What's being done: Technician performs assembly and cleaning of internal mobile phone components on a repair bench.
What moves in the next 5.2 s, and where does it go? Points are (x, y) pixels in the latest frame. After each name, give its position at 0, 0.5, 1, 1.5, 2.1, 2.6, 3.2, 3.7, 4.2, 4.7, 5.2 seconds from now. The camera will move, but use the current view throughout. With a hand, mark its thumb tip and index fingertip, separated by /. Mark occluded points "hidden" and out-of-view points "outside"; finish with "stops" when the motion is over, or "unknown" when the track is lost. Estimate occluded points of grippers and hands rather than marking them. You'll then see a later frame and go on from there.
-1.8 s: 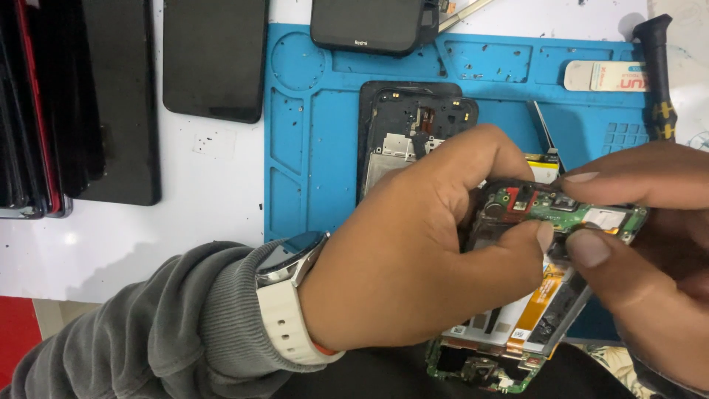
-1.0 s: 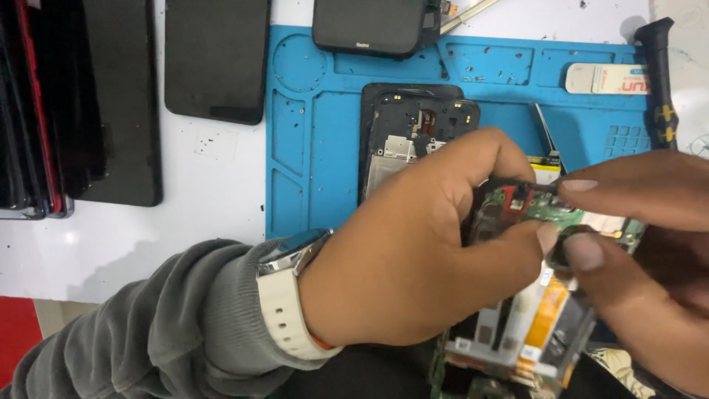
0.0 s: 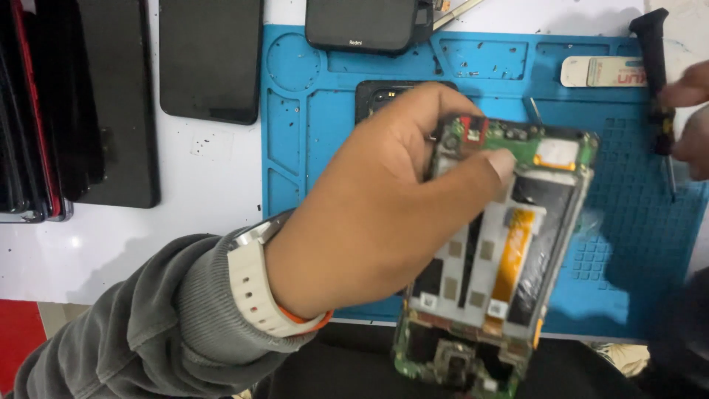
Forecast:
opened phone chassis with green circuit boards: (495, 257) (483, 236) (494, 242) (492, 272) (491, 285) (490, 294) (492, 298) (493, 300) (491, 300) (485, 298) (498, 299)
curved metal tweezers: (535, 113) hidden hidden hidden (621, 157) (618, 153) (617, 151) (616, 155) (611, 155) (635, 176) (631, 171)
left hand: (506, 156)/(492, 151) (499, 141)/(503, 130) (511, 157)/(508, 149) (522, 177)/(522, 172) (530, 196)/(535, 188) (534, 205)/(539, 203) (537, 216)/(545, 200) (540, 221)/(547, 201) (534, 223)/(541, 205) (533, 216)/(534, 209) (544, 214)/(548, 203)
right hand: (663, 148)/(650, 120) (552, 185)/(558, 144) (553, 182)/(566, 137) (696, 109)/(680, 95) (670, 135)/(669, 106) (644, 125)/(654, 94) (637, 128)/(668, 116) (637, 133)/(661, 110) (639, 136)/(651, 102) (676, 149)/(630, 161) (665, 156)/(674, 98)

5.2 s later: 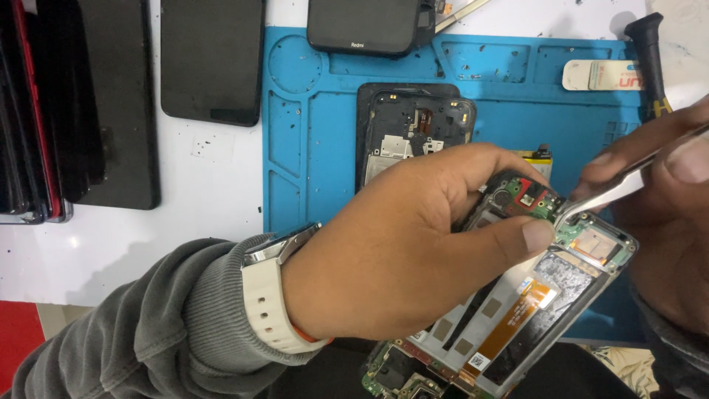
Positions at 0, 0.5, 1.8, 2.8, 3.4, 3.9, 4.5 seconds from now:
opened phone chassis with green circuit boards: (501, 306) (502, 309) (500, 312) (497, 310) (511, 272) (518, 271) (530, 276)
curved metal tweezers: (635, 180) (631, 177) (626, 178) (622, 180) (649, 179) (677, 178) (678, 220)
left hand: (548, 222)/(551, 210) (545, 232)/(551, 211) (547, 239)/(551, 213) (545, 239)/(550, 209) (529, 197)/(514, 197) (534, 226)/(533, 190) (525, 243)/(529, 208)
right hand: (667, 163)/(676, 105) (655, 148)/(659, 115) (646, 150)/(653, 113) (638, 151)/(653, 115) (583, 227)/(596, 189) (559, 222)/(602, 182) (559, 240)/(611, 196)

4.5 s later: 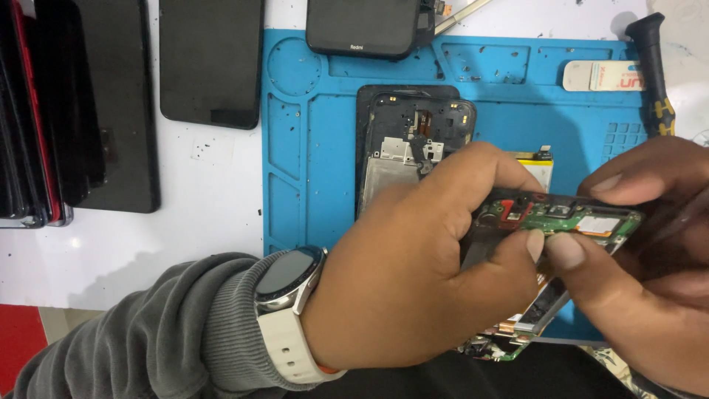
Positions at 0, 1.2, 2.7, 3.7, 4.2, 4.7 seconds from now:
opened phone chassis with green circuit boards: (532, 277) (534, 282) (548, 271) stops
left hand: (527, 244)/(531, 208) (527, 247)/(527, 220) (540, 254)/(548, 212) (541, 255)/(555, 213) (541, 256)/(551, 215) (539, 258)/(547, 211)
right hand: (561, 240)/(613, 195) (561, 239)/(604, 202) (571, 250)/(613, 207) (579, 251)/(609, 206) (575, 248)/(606, 207) (573, 253)/(605, 210)

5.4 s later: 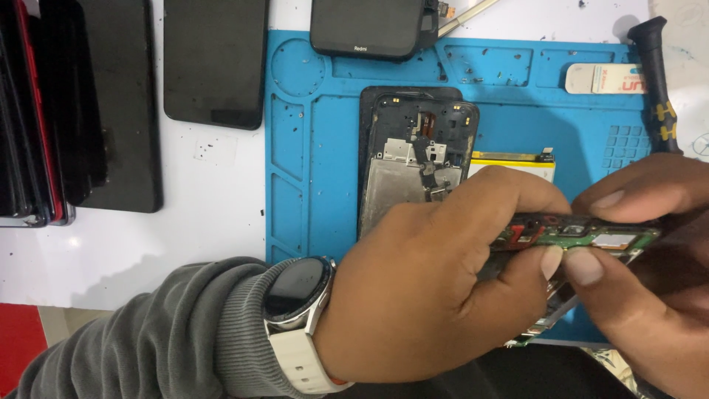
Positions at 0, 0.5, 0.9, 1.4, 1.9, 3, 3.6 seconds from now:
opened phone chassis with green circuit boards: (551, 277) (549, 280) (544, 280) (540, 280) (595, 270) (599, 267) (588, 272)
left hand: (539, 257)/(551, 212) (540, 258)/(551, 209) (539, 256)/(548, 214) (546, 251)/(548, 196) (519, 283)/(586, 100) (506, 252)/(549, 160) (518, 219)/(537, 183)
right hand: (574, 257)/(607, 214) (575, 252)/(606, 211) (573, 251)/(601, 208) (571, 228)/(601, 195) (648, 178)/(664, 130) (643, 188)/(660, 144) (630, 194)/(640, 157)

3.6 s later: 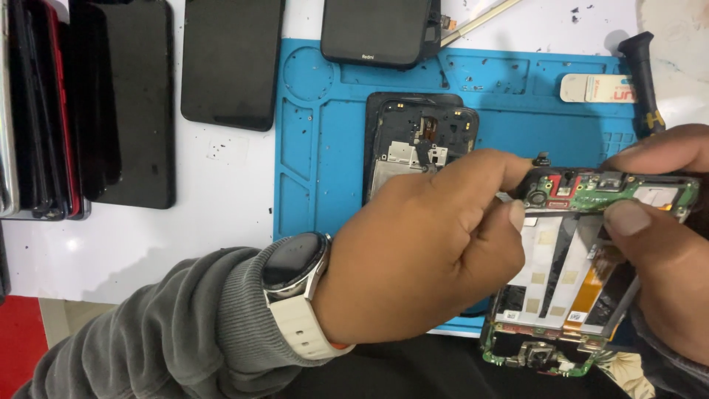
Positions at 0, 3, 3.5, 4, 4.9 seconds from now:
opened phone chassis with green circuit boards: (578, 269) (511, 175) (515, 197) (529, 228) (501, 246)
orange flex cable with white arrow: hidden hidden hidden (615, 169) (596, 171)
thin dark brown flex cable: hidden (699, 109) hidden hidden (607, 93)
left hand: (511, 216)/(530, 184) (437, 81)/(471, 70) (467, 112)/(484, 145) (491, 139)/(511, 169) (522, 189)/(527, 171)
right hand: (618, 198)/(628, 163) outside (677, 203)/(666, 202) (692, 196)/(643, 179) outside/(645, 172)

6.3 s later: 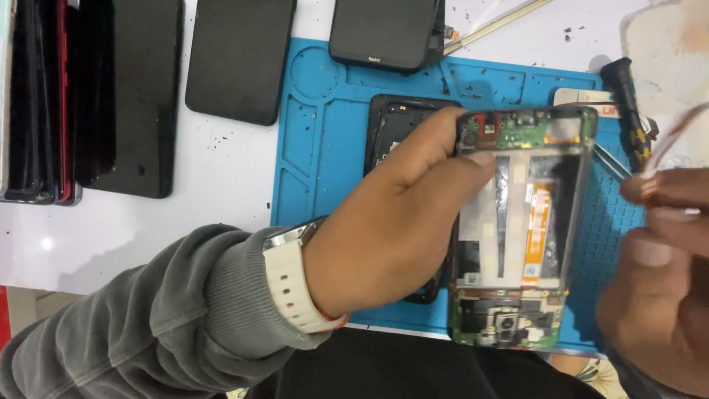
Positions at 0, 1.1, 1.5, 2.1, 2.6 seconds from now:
opened phone chassis with green circuit boards: (518, 227) (515, 204) (514, 200) (499, 180) (501, 186)
orange flex cable with white arrow: (659, 153) (494, 209) (489, 208) (476, 187) (479, 199)
left hand: (481, 155)/(471, 120) (500, 163)/(514, 145) (496, 151)/(527, 119) (478, 131)/(504, 99) (488, 145)/(508, 108)
right hand: (653, 240)/(645, 218) (594, 277)/(585, 218) (542, 281)/(507, 249) (538, 291)/(514, 240) (524, 286)/(513, 242)

